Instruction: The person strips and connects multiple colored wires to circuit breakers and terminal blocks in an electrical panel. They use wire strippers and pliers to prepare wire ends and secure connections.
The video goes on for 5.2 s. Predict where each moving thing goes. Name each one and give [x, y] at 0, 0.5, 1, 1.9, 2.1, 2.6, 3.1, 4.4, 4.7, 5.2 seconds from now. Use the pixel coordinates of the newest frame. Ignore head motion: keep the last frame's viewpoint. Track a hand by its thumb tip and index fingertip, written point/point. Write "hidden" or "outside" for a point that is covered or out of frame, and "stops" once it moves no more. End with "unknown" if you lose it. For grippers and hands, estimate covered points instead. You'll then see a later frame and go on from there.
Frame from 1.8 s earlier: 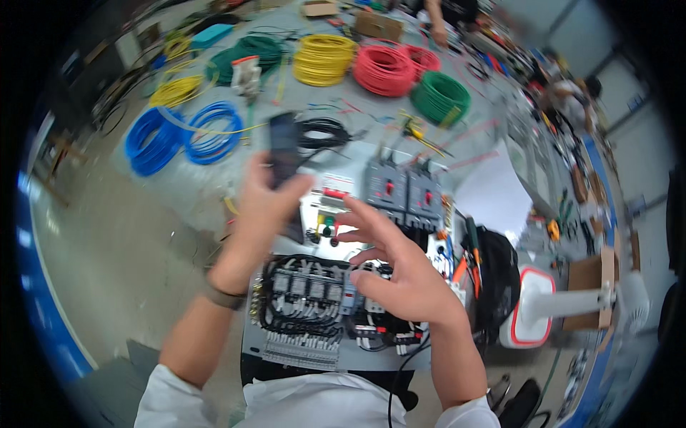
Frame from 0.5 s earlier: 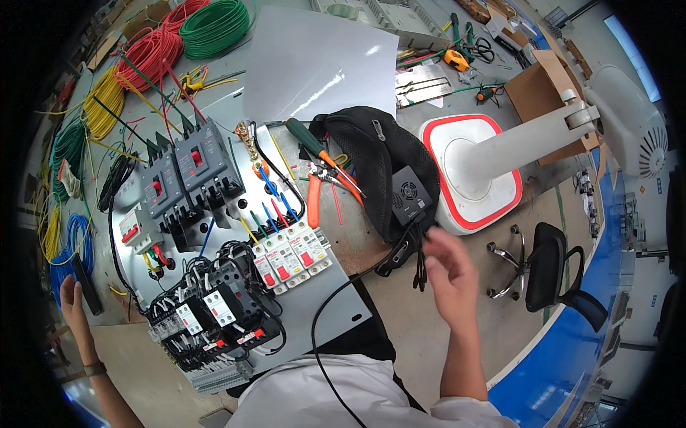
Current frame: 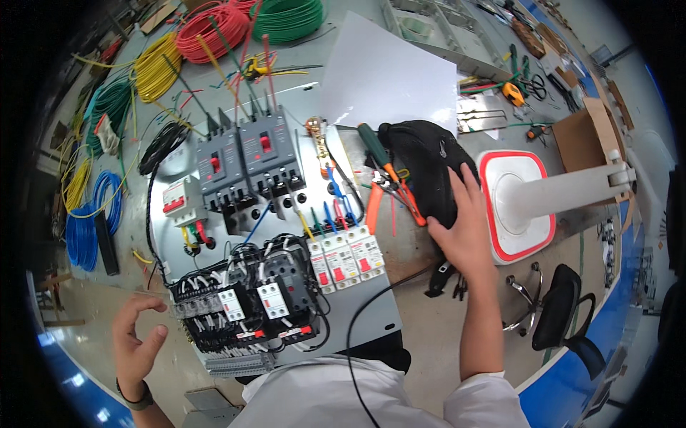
orange-handled wire stripper: [388, 193] [388, 193] [388, 193] [388, 193] [388, 193] [388, 193] [377, 191] [415, 56] [361, 46] [331, 28]
yellow wire lead: [222, 75] [222, 75] [222, 75] [222, 75] [222, 75] [222, 75] hidden [214, 82] [201, 82] [210, 78]
left hand: [167, 331]/[158, 306] [252, 407]/[252, 383] outside outside outside [182, 273]/[183, 258] [162, 171]/[165, 160] [207, 118]/[218, 118] [199, 107]/[209, 104] [200, 111]/[214, 107]
right hand: [437, 220]/[452, 171] [446, 214]/[458, 167] [424, 346]/[419, 346] [281, 318]/[271, 308] [307, 211]/[295, 195] [363, 116]/[360, 114] [378, 196]/[390, 191] [436, 56]/[405, 41] [367, 27]/[339, 31] [322, 26]/[321, 29]

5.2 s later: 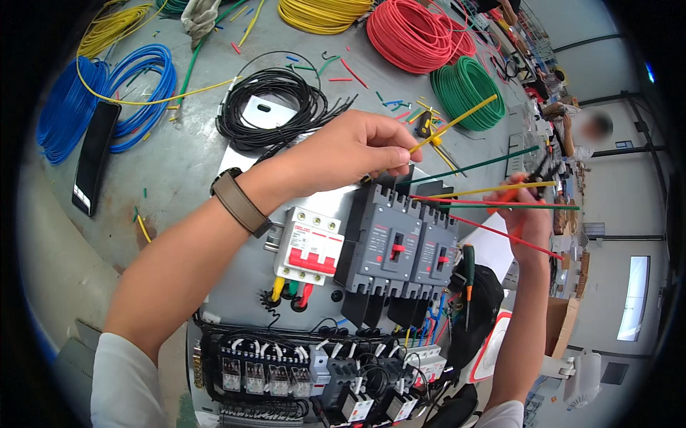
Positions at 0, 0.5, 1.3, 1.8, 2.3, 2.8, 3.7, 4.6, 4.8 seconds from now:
orange-handled wire stripper: [523, 189] [486, 168] [460, 150] [453, 146] [453, 148] [450, 150] [452, 151] [456, 156] [455, 157]
yellow wire lead: [442, 131] [447, 131] [443, 126] [451, 133] [453, 132] [454, 136] [454, 134] [462, 139] [462, 142]
left hand: [410, 157]/[416, 162] [420, 154]/[423, 161] [413, 152]/[419, 157] [416, 157]/[425, 156] [414, 157]/[423, 154] [414, 159]/[421, 157] [415, 160]/[421, 159] [414, 165]/[422, 162] [417, 172]/[418, 169]
right hand: [522, 183]/[513, 176] [474, 163]/[477, 143] [457, 155]/[450, 124] [452, 150]/[443, 119] [451, 153]/[441, 119] [452, 156]/[441, 124] [448, 156]/[439, 124] [448, 160]/[443, 135] [451, 162]/[445, 138]

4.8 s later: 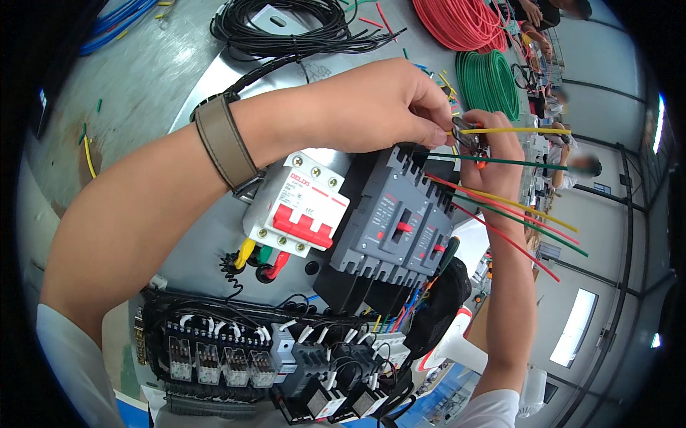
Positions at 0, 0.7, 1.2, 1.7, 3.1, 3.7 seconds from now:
orange-handled wire stripper: [474, 142] [475, 143] [471, 142] [471, 143] [495, 143] [503, 140]
left hand: [440, 145]/[438, 142] [435, 146]/[446, 143] [437, 142]/[445, 144] [442, 144]/[447, 144] [444, 141]/[475, 125] [442, 143]/[481, 125]
right hand: [465, 145]/[469, 118] [464, 144]/[469, 120] [462, 140]/[468, 121] [462, 136]/[472, 122] [471, 132]/[483, 121] [479, 135]/[489, 112]

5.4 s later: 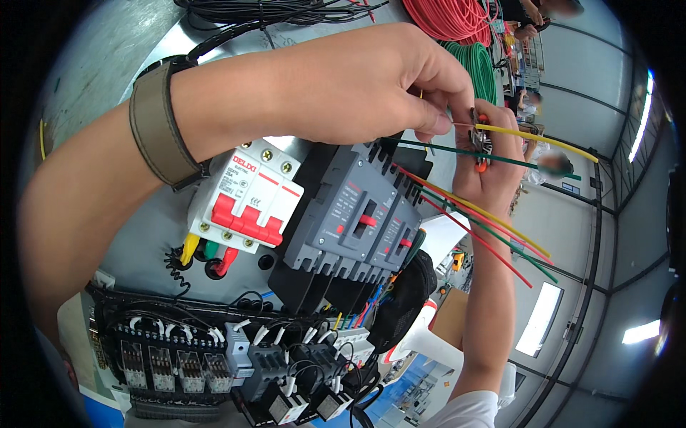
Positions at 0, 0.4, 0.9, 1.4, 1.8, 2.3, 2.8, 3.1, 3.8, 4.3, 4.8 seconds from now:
orange-handled wire stripper: [480, 141] [480, 142] [478, 142] [477, 128] [484, 116] [485, 123] [480, 129] [518, 133] [539, 151] [532, 129] [531, 153]
yellow wire lead: [498, 129] [500, 130] [501, 129] [498, 108] [495, 110] [497, 120] [500, 125] [440, 124] [425, 121] [408, 107] [415, 109]
green wire lead: [488, 156] [488, 156] [488, 156] [488, 156] [488, 156] [488, 156] [488, 156] [488, 156] [488, 156] [510, 117] [446, 104]
left hand: [442, 131]/[451, 128] [446, 129]/[461, 130] [444, 128]/[463, 131] [433, 118]/[453, 123] [429, 120]/[452, 123] [429, 127]/[450, 127] [426, 134]/[431, 130] [430, 135]/[437, 135] [407, 130]/[412, 125] [400, 119]/[406, 113] [409, 118]/[416, 112]
right hand: [463, 126]/[470, 105] [455, 134]/[464, 105] [450, 133]/[457, 109] [450, 124]/[456, 92] [461, 116]/[471, 83] [464, 127]/[470, 88] [461, 126]/[470, 101] [494, 108]/[504, 107] [463, 143]/[473, 132] [488, 127]/[481, 134] [490, 134]/[486, 115]

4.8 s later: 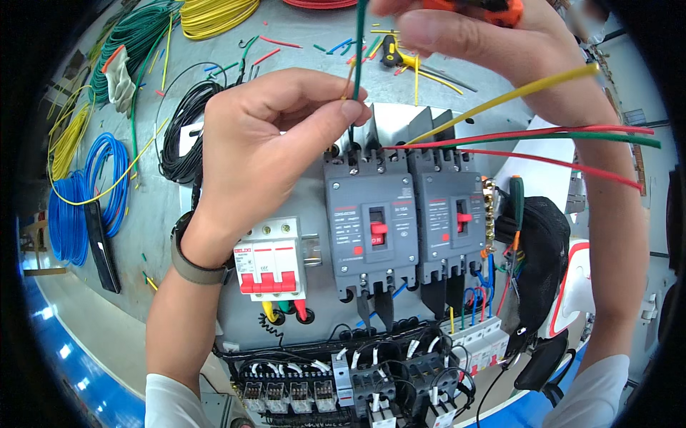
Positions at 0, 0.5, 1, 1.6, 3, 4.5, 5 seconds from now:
orange-handled wire stripper: [477, 6] [435, 51] [402, 55] [396, 57] [533, 86] [463, 47] [485, 33]
yellow wire lead: [344, 97] [344, 74] stops
green wire lead: [358, 64] [366, 59] [370, 50] [367, 58] [405, 105] hidden [388, 93]
red wire lead: [514, 134] [514, 134] [514, 134] [514, 134] [514, 134] hidden [461, 20]
left hand: [345, 110]/[352, 96] [353, 112]/[360, 62] [349, 114]/[356, 63] [348, 113]/[351, 68] [378, 127]/[374, 113] [371, 126]/[383, 111] [382, 120]/[383, 109]
right hand: [402, 46]/[395, 29] [449, 78]/[412, 22] [426, 72]/[384, 22] [416, 66]/[392, 28] [498, 114]/[485, 97] [421, 76]/[431, 64] [418, 72]/[423, 59]

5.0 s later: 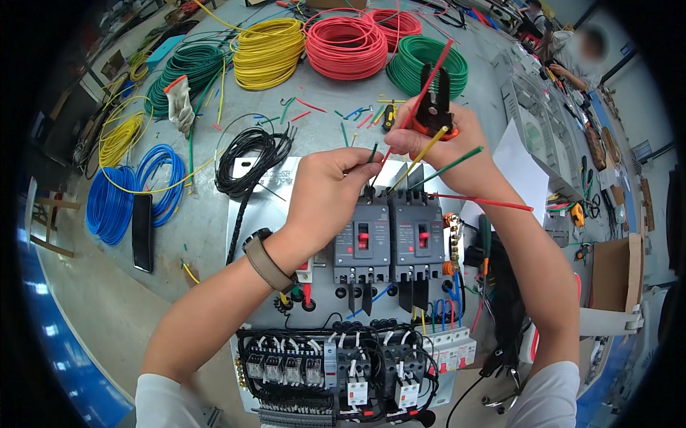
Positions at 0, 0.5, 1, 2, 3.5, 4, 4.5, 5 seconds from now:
orange-handled wire stripper: [434, 112] [425, 97] [446, 118] [392, 136] [455, 122] [449, 112] [450, 107] [449, 117]
red wire lead: [413, 110] [392, 99] [385, 112] [388, 124] [411, 170] [398, 160] [398, 150] [398, 151]
yellow wire lead: [418, 158] [418, 158] [418, 158] [418, 158] [418, 158] [418, 158] [411, 138] [406, 147]
left hand: [376, 170]/[378, 163] [380, 164]/[385, 154] [377, 163]/[381, 156] [378, 159]/[384, 147] [398, 183]/[396, 169] [393, 167]/[392, 164] [400, 158]/[398, 153] [400, 155]/[406, 143]
right hand: [391, 142]/[398, 133] [376, 132]/[397, 124] [427, 124]/[420, 109] [413, 139]/[389, 118] [418, 164]/[417, 138] [399, 153]/[408, 135] [400, 135]/[402, 121] [400, 128]/[403, 117]

